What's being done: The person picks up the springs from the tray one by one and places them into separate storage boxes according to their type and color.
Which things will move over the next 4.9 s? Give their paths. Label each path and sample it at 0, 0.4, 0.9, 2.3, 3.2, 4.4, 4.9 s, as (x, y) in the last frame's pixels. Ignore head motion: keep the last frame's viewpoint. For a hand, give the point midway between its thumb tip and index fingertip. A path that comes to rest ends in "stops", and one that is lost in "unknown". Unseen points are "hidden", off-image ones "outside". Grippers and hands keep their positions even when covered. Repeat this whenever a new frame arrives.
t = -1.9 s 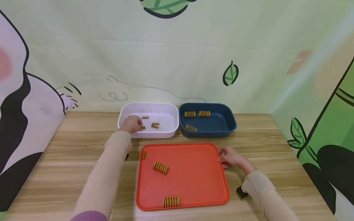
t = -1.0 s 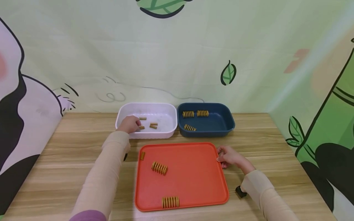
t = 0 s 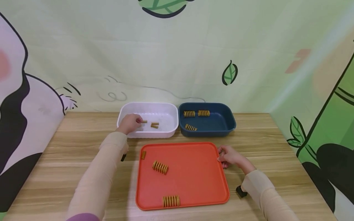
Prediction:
left hand: (142, 122) (142, 123) (142, 123) (145, 138) (146, 147) (148, 151) (147, 151)

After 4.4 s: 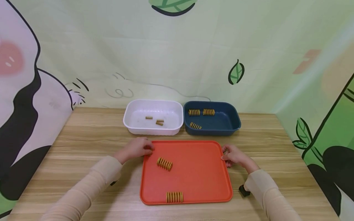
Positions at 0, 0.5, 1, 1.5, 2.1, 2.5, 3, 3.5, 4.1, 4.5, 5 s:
small gold spring: hidden (151, 152) (153, 152) (154, 151) (156, 145) (156, 142) (156, 137) (155, 130) (155, 126) (153, 124) (150, 122)
left hand: (153, 148) (151, 148) (153, 149) (153, 147) (155, 143) (155, 139) (155, 135) (154, 130) (154, 126) (152, 124) (149, 122)

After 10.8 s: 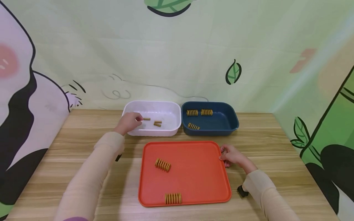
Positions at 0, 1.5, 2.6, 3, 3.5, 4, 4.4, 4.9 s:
left hand: (142, 121) (143, 128) (145, 144) (145, 148) (144, 152) stops

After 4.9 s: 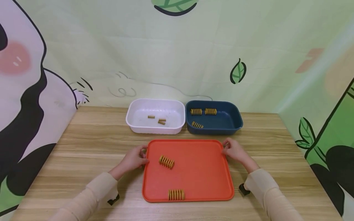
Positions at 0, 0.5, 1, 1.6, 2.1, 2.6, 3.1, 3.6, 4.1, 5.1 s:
right hand: (217, 145) (214, 144) (207, 143) (201, 143) (197, 145) (190, 147) (185, 151) (181, 153) (177, 155) (170, 158)

